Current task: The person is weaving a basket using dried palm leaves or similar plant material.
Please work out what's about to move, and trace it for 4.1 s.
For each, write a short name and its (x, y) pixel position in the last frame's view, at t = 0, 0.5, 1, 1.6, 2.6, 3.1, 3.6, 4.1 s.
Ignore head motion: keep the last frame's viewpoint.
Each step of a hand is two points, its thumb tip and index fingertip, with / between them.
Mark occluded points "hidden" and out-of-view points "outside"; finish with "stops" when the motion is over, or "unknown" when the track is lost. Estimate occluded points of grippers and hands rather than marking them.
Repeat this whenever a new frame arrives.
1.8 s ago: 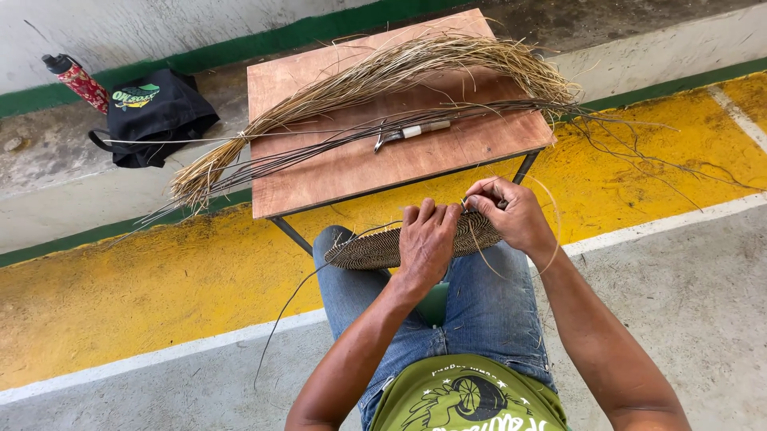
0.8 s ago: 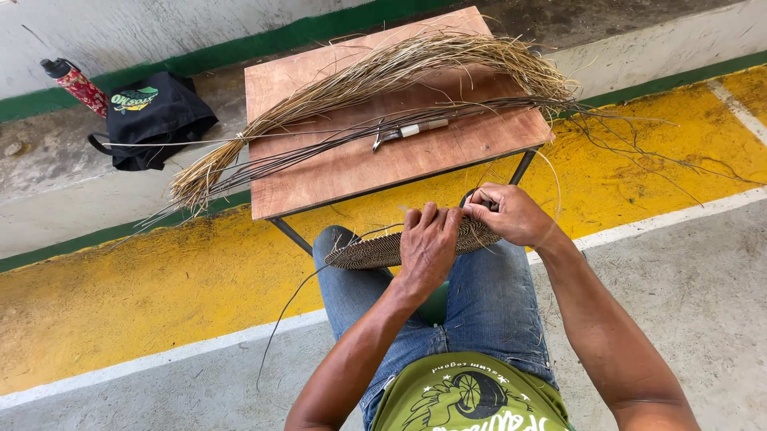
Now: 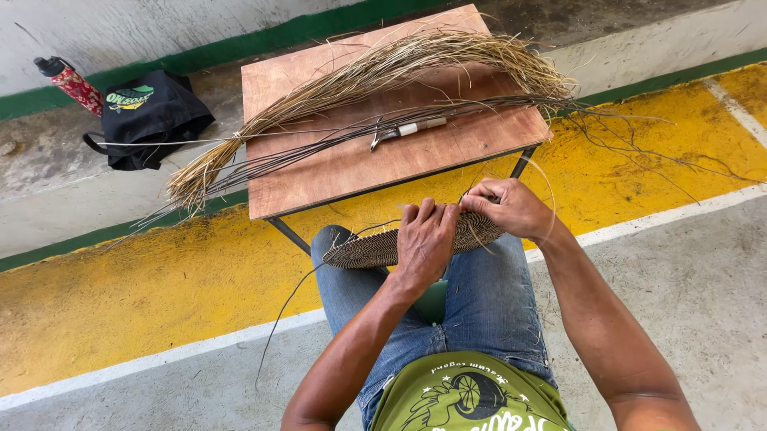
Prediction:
pale weaving strand: (551, 194) (460, 177) (468, 130) (445, 144) hidden hidden (547, 189) (531, 219)
left hand: (455, 224)/(456, 208) (449, 211)/(456, 198) (449, 213)/(459, 197) (459, 202)/(466, 195) (453, 207)/(461, 194) (446, 213)/(457, 201) (450, 216)/(452, 203) (450, 219)/(451, 206)
right hand: (465, 204)/(465, 205) (472, 213)/(473, 200) (465, 190)/(464, 185) (466, 210)/(470, 198) unknown

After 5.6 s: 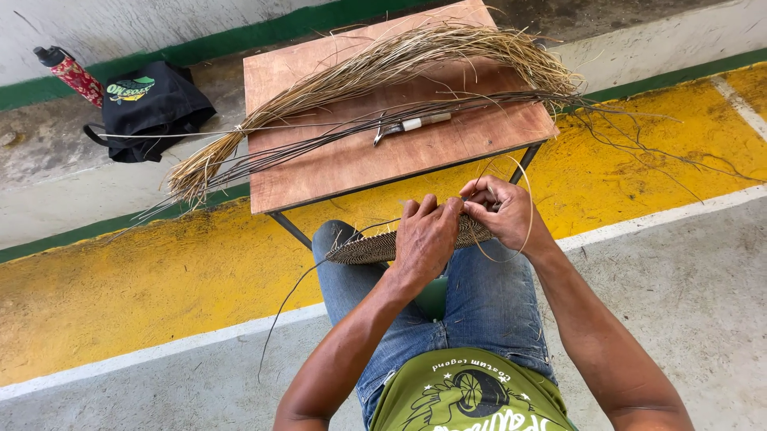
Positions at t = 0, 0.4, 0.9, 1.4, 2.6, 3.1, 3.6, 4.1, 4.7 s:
pale weaving strand: (529, 192) (525, 191) (538, 167) (515, 159) (546, 226) (540, 221) (528, 182) (492, 132) (449, 133)
left hand: (458, 221)/(457, 209) (459, 224)/(458, 209) (459, 220)/(456, 211) (461, 219)/(458, 210) (457, 236)/(449, 228) (462, 242)/(448, 243) (456, 218)/(449, 216) (455, 208)/(449, 207) (448, 190)/(462, 176)
right hand: (465, 206)/(464, 195) (464, 208)/(461, 192) (463, 204)/(462, 187) (463, 206)/(460, 185) (474, 234)/(480, 223) (472, 229)/(478, 221) (474, 223)/(478, 208) (468, 191)/(471, 186) (469, 185)/(473, 178)

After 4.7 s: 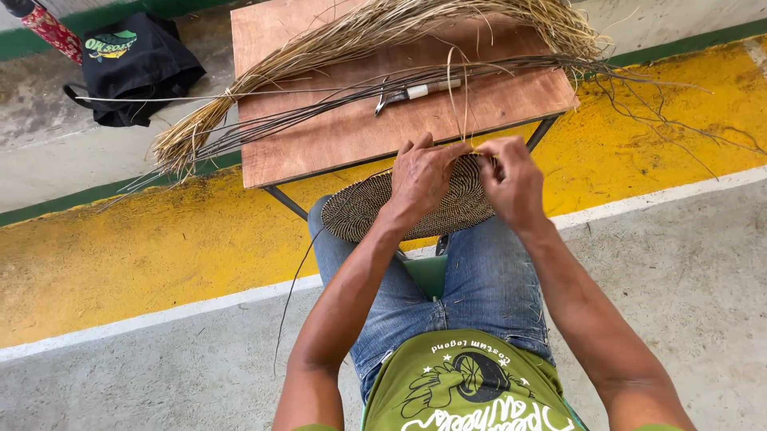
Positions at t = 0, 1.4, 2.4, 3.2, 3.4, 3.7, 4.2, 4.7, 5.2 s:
blue-handled awl: hidden (695, 214) hidden hidden hidden hidden hidden hidden (743, 257)
pale weaving strand: (458, 96) hidden (552, 157) (480, 124) (483, 108) (488, 84) (450, 114) (457, 115) (483, 145)
left hand: (455, 159)/(470, 144) (457, 168)/(456, 156) (458, 184)/(455, 172) (453, 181)/(453, 175) (458, 178)/(455, 173) (456, 180)/(460, 171) (455, 171)/(469, 153) (452, 177)/(465, 156) (450, 178)/(458, 162)
right hand: (477, 155)/(482, 147) (683, 128)/(667, 122) (478, 158)/(477, 151) (489, 167)/(490, 148) (471, 181)/(476, 169) (469, 159)/(468, 155) (474, 173)/(476, 160) (470, 173)/(471, 169) (697, 149)/(675, 166)

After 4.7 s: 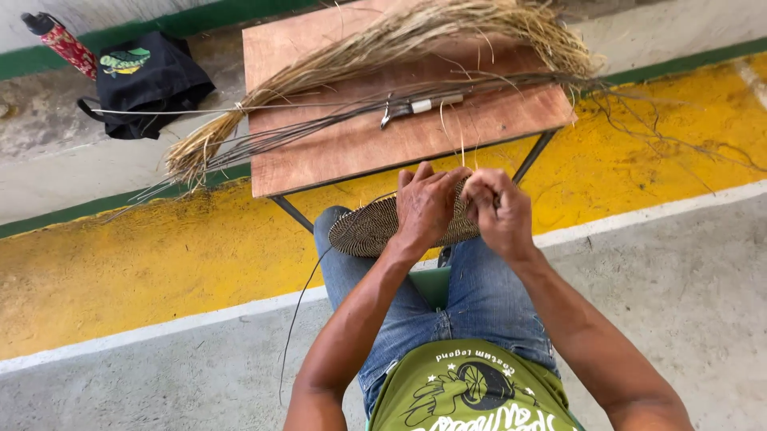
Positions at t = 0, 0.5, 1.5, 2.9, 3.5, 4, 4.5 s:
oval woven basket base: (421, 219) (420, 216) (419, 225) (417, 240) (418, 230) stops
pale weaving strand: (458, 129) (483, 158) (530, 212) (557, 240) (550, 202) stops
left hand: (453, 189)/(466, 169) (451, 190)/(459, 174) (453, 200)/(450, 192) (441, 248)/(439, 234) (442, 213)/(443, 202) (452, 217)/(446, 213) (456, 217)/(453, 209)
right hand: (471, 185)/(472, 182) (688, 161)/(668, 177) (471, 180)/(470, 174) (487, 233)/(473, 223) (484, 211)/(463, 204) (478, 213)/(475, 190) (479, 211)/(481, 197)

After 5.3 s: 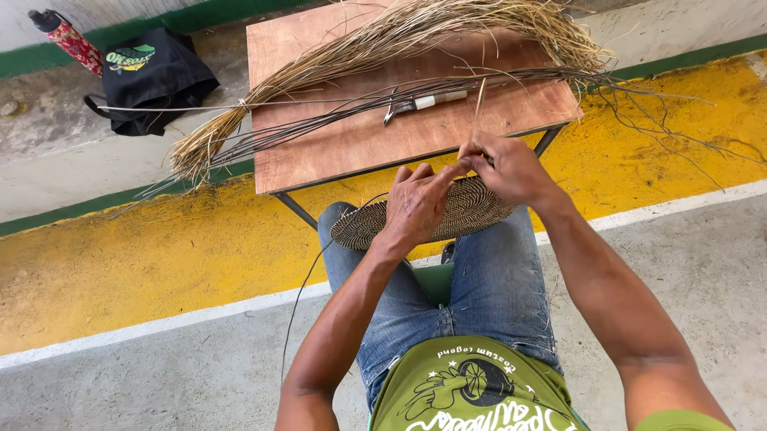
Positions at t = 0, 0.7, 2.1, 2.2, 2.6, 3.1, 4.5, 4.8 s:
pale weaving strand: (479, 102) (439, 133) (517, 177) (510, 195) (497, 207) (492, 194) (453, 135) (441, 134)
left hand: (448, 189)/(462, 169) (446, 177)/(458, 160) (450, 187)/(446, 181) (450, 188)/(446, 183) (452, 189)/(448, 184) (443, 195)/(447, 182) (441, 179)/(452, 166) (442, 180)/(454, 165)
right hand: (467, 160)/(466, 155) (458, 177)/(457, 172) (466, 158)/(464, 155) (465, 159)/(464, 157) (463, 169)/(461, 168) (460, 173)/(456, 169) (453, 185)/(454, 175) (477, 171)/(478, 169)

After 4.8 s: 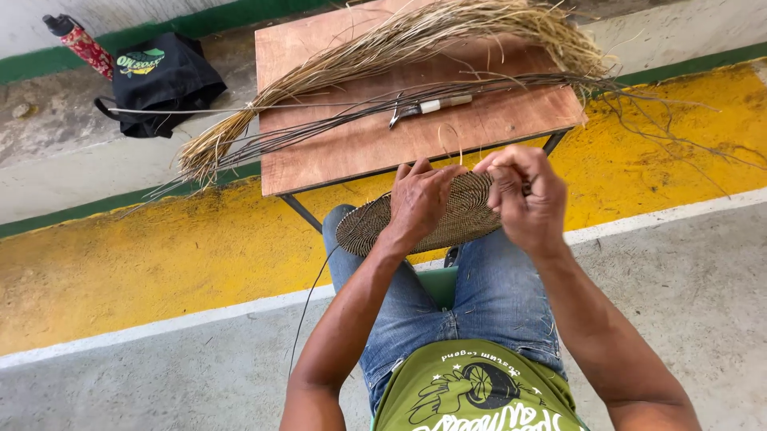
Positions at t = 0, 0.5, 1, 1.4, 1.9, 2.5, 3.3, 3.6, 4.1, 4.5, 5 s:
oval woven basket base: (428, 214) (428, 211) (424, 223) (424, 225) (424, 227) (425, 227) (426, 239) stops
pale weaving strand: (453, 134) (606, 237) (503, 202) (518, 198) (514, 203) (481, 166) (526, 206) (535, 218) (536, 210) (540, 223) (476, 250)
left hand: (451, 181)/(463, 166) (450, 178)/(459, 165) (454, 195)/(451, 189) (457, 200)/(454, 194) (457, 202)/(453, 196) (458, 205)/(453, 202) (443, 238)/(429, 236) (443, 224)/(425, 222) (445, 234)/(431, 228) (454, 237)/(452, 228) (448, 229)/(440, 223)
right hand: (488, 172)/(489, 170) (676, 240)/(662, 246) (481, 170)/(477, 161) (472, 170)/(471, 167) (471, 174)/(469, 172) (469, 182)/(473, 158) (480, 229)/(474, 219) (482, 231)/(473, 222) (481, 228)/(476, 221) (478, 231)/(480, 213) (471, 224)/(469, 210)

